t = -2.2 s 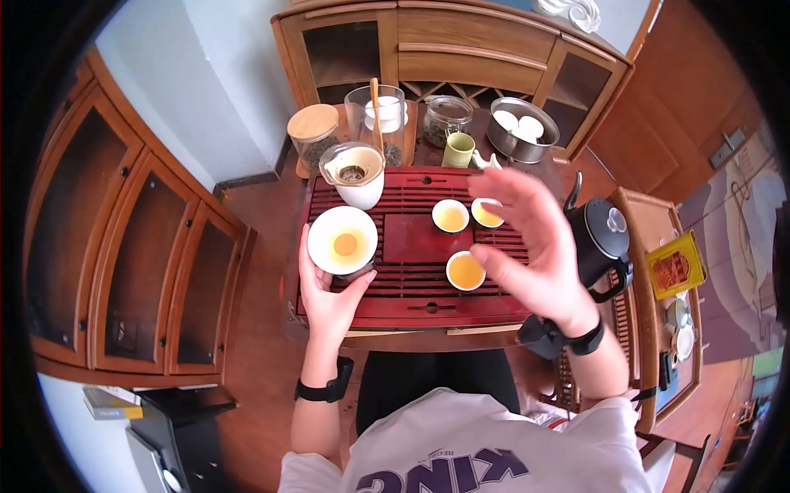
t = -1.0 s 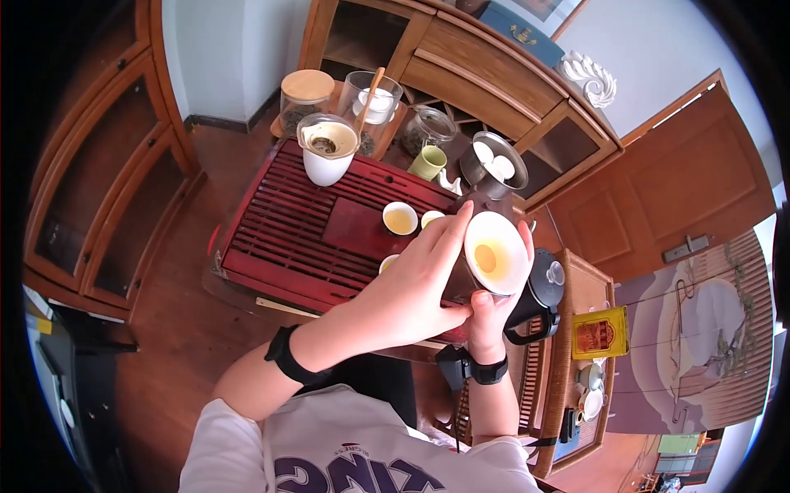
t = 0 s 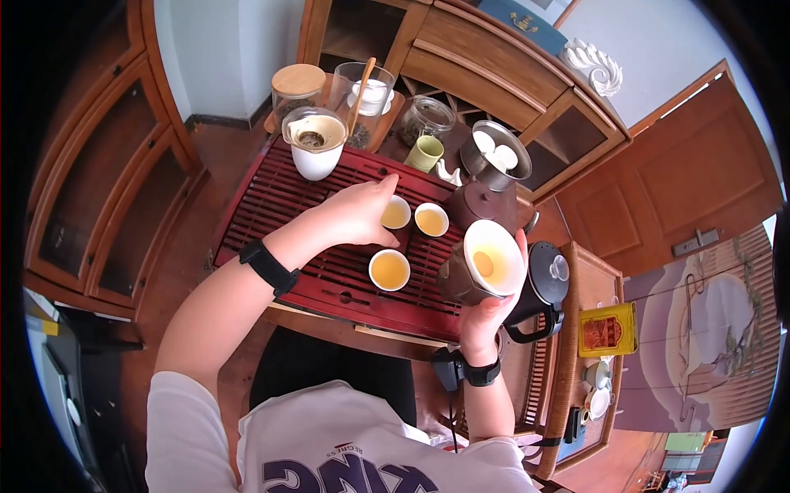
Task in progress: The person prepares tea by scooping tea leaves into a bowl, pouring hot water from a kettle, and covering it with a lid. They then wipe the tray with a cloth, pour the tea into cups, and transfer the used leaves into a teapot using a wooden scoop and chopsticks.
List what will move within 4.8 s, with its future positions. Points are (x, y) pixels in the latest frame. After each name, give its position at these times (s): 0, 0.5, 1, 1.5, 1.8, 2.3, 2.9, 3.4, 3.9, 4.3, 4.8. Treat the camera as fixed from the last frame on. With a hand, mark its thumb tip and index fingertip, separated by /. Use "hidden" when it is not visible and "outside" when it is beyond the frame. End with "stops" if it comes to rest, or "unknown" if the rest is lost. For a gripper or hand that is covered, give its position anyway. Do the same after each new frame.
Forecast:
glass pitcher with white strainer: (483, 264) (489, 259) (474, 240) (459, 237) (453, 231) (456, 223) (479, 226) (467, 215) (458, 211) (452, 208) (448, 205)
small dark teacup with white interior: (394, 214) (383, 206) (396, 242) (405, 245) (406, 245) (401, 240) (327, 234) (324, 239) stops
left hand: (394, 244)/(393, 172) (380, 233)/(378, 200) (396, 270)/(391, 227) (404, 272)/(393, 230) (406, 272)/(393, 230) (403, 266)/(389, 225) (334, 258)/(327, 218) (334, 261)/(324, 223) (331, 262)/(320, 226) stops
right hand: (486, 302)/(520, 234) (491, 283)/(517, 228) (464, 276)/(505, 201) (442, 283)/(497, 190) (434, 279)/(481, 182) (440, 266)/(489, 176) (474, 237)/(508, 190) (451, 231)/(486, 184) (442, 233)/(469, 175) (440, 231)/(459, 171) (449, 228)/(442, 170)

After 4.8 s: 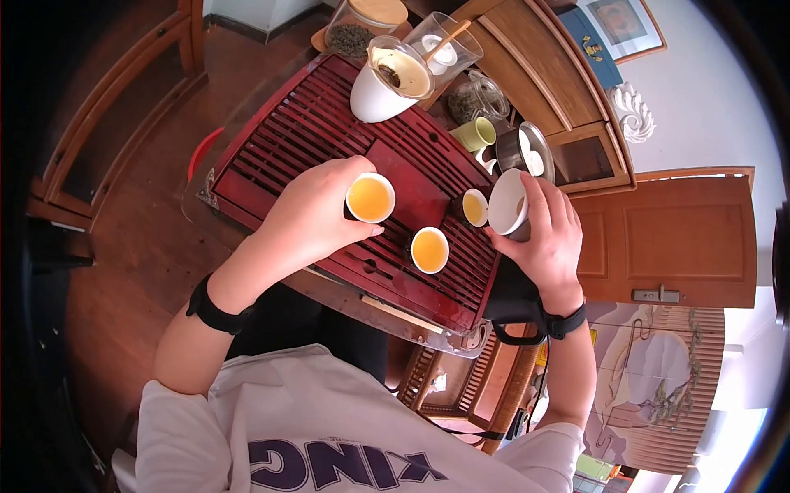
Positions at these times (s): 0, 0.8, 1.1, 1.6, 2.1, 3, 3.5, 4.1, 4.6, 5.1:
glass pitcher with white strainer: (511, 207) (530, 197) (536, 174) (545, 217) (544, 264) (559, 248) (507, 134) (479, 137) (470, 128) (473, 128)
small dark teacup with white interior: (369, 198) (371, 200) (370, 200) (381, 186) stops
left hand: (371, 228)/(371, 183) (372, 229)/(372, 184) (372, 230)/(374, 187) (376, 217)/(385, 173) (372, 219)/(390, 148) (510, 284)/(577, 215) (487, 157)/(508, 104) (458, 155)/(485, 102) (445, 146)/(475, 93) (432, 146)/(488, 84)
right hand: (498, 227)/(525, 174) (504, 216)/(547, 169) (536, 170)/(559, 149) (564, 223)/(573, 189) (558, 290)/(560, 232) (517, 259)/(561, 202) (517, 299)/(545, 279) (486, 300)/(512, 289) (481, 297)/(503, 288) (480, 298)/(499, 289)

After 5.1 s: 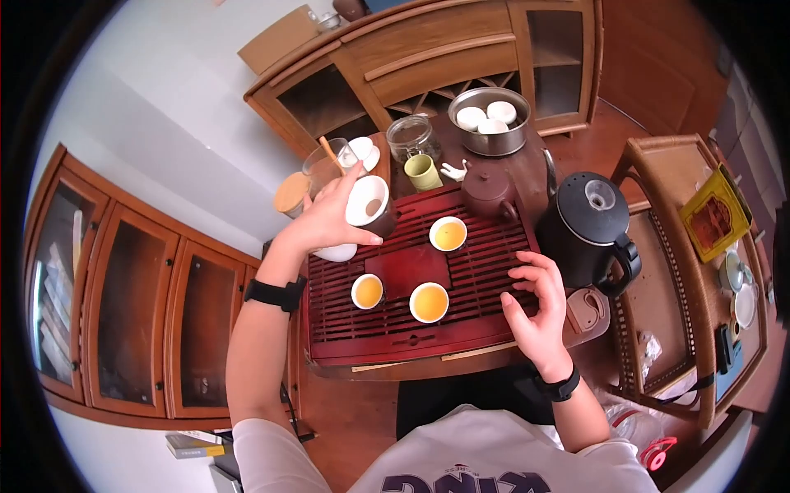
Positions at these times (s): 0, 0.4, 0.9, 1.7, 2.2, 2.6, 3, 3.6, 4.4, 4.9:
glass pitcher with white strainer: (370, 206) (369, 207) (369, 207) (369, 207) (369, 207) (366, 206) (358, 205) (355, 206) stops
small dark teacup with white interior: (448, 234) (448, 234) (448, 234) (448, 234) (448, 234) (448, 234) (448, 234) (448, 234) (427, 247) (396, 259)
white cup with glass tea filter: (331, 246) (331, 246) (327, 230) (319, 227) stops
left hand: (371, 241)/(355, 164) (336, 251)/(316, 188) (329, 246)/(318, 190) (323, 246)/(316, 188) (380, 239)/(375, 153) (363, 230)/(376, 164) (360, 235)/(364, 166) (394, 213)/(400, 162) (413, 266)/(437, 233) (386, 278)/(401, 248)

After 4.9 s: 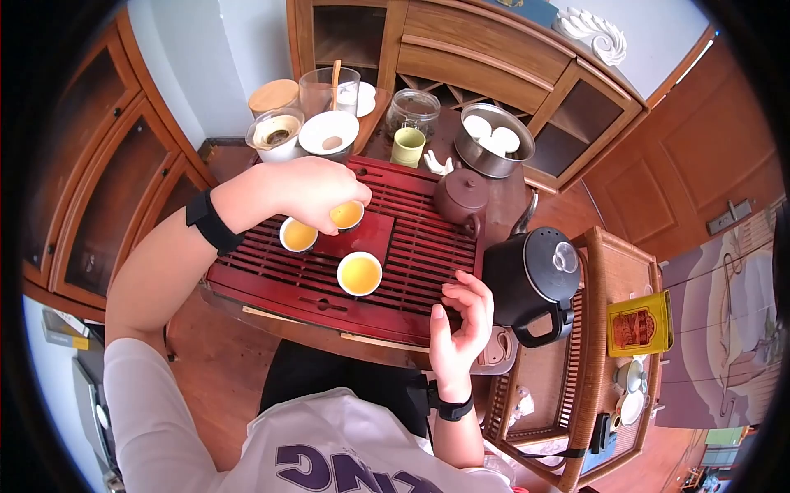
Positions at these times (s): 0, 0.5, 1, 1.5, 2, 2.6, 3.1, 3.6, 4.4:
small dark teacup with white interior: (359, 274) (359, 274) (359, 274) (355, 265) (346, 252) stops
left hand: (328, 229)/(356, 206) (322, 235)/(349, 199) (287, 282)/(270, 219) (307, 263)/(283, 210) (307, 258)/(289, 215) (308, 257)/(292, 213) (313, 257)/(296, 213) (314, 259)/(296, 212) (301, 262)/(277, 203)

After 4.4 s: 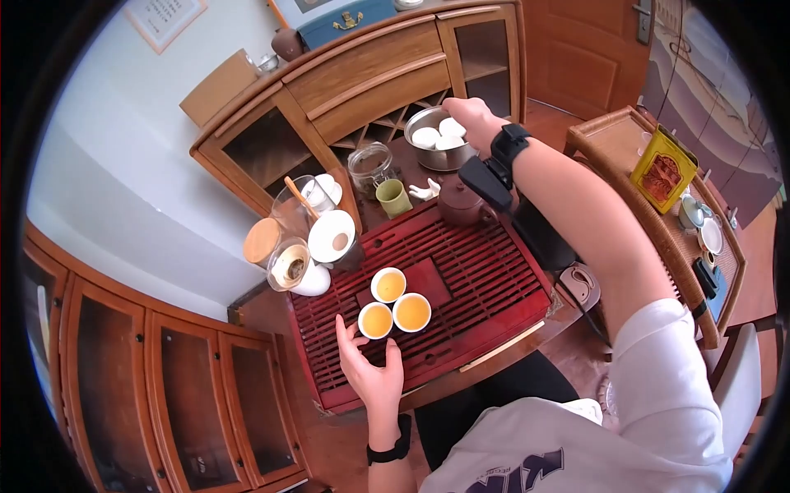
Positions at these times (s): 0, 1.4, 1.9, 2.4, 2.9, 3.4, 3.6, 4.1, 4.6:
steel pot holding white cups: (441, 138) (442, 135) (423, 96) (490, 259) (490, 283) (478, 296) stops
left hand: (386, 343)/(336, 316) (409, 345)/(347, 315) (396, 338)/(339, 318) (374, 356)/(326, 340) (501, 340)/(432, 291) (458, 352)/(419, 325) (401, 349)/(367, 335) (391, 341)/(339, 310) (397, 339)/(346, 309)
right hand: (438, 107)/(448, 114) (460, 139)/(452, 133) (465, 101)/(450, 101) (567, 256)/(554, 263) (557, 277)/(543, 282) (549, 286)/(535, 287) (570, 255)/(557, 247) (428, 334)/(396, 284) (418, 335)/(395, 295)

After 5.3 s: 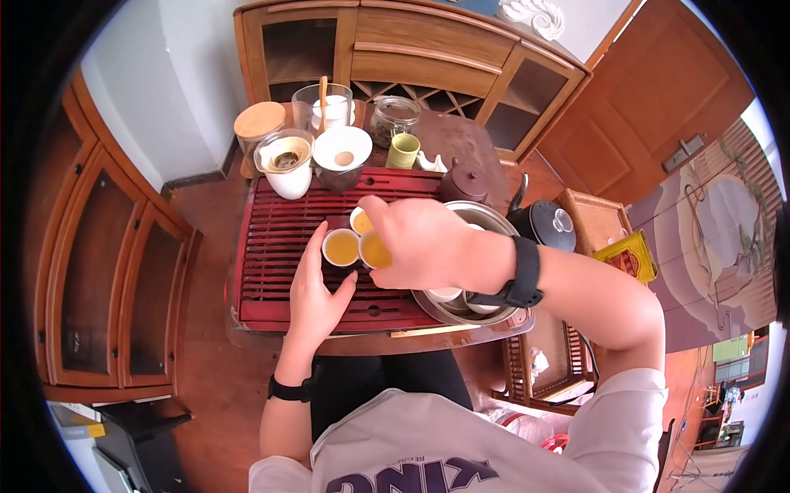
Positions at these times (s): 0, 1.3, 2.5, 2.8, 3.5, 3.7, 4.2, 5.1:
small dark teacup with white interior: (342, 249) (342, 249) (342, 249) (342, 249) (325, 249) (320, 247) (359, 242) (496, 234)
small dark teacup with white interior: (377, 250) (465, 257) (457, 241) (388, 268) (373, 292) (372, 293) (378, 291) (378, 291)
left hand: (351, 274)/(323, 223) (352, 273)/(327, 223) (354, 272)/(328, 223) (351, 269)/(326, 225) (339, 262)/(313, 228) (337, 261)/(309, 226) (375, 270)/(349, 210) (376, 243)/(367, 177)
right hand: (384, 271)/(378, 222) (476, 275)/(460, 241) (468, 257)/(447, 223) (401, 291)/(375, 249) (389, 302)/(377, 284) (389, 309)/(378, 285) (392, 272)/(384, 200) (490, 256)/(490, 220)

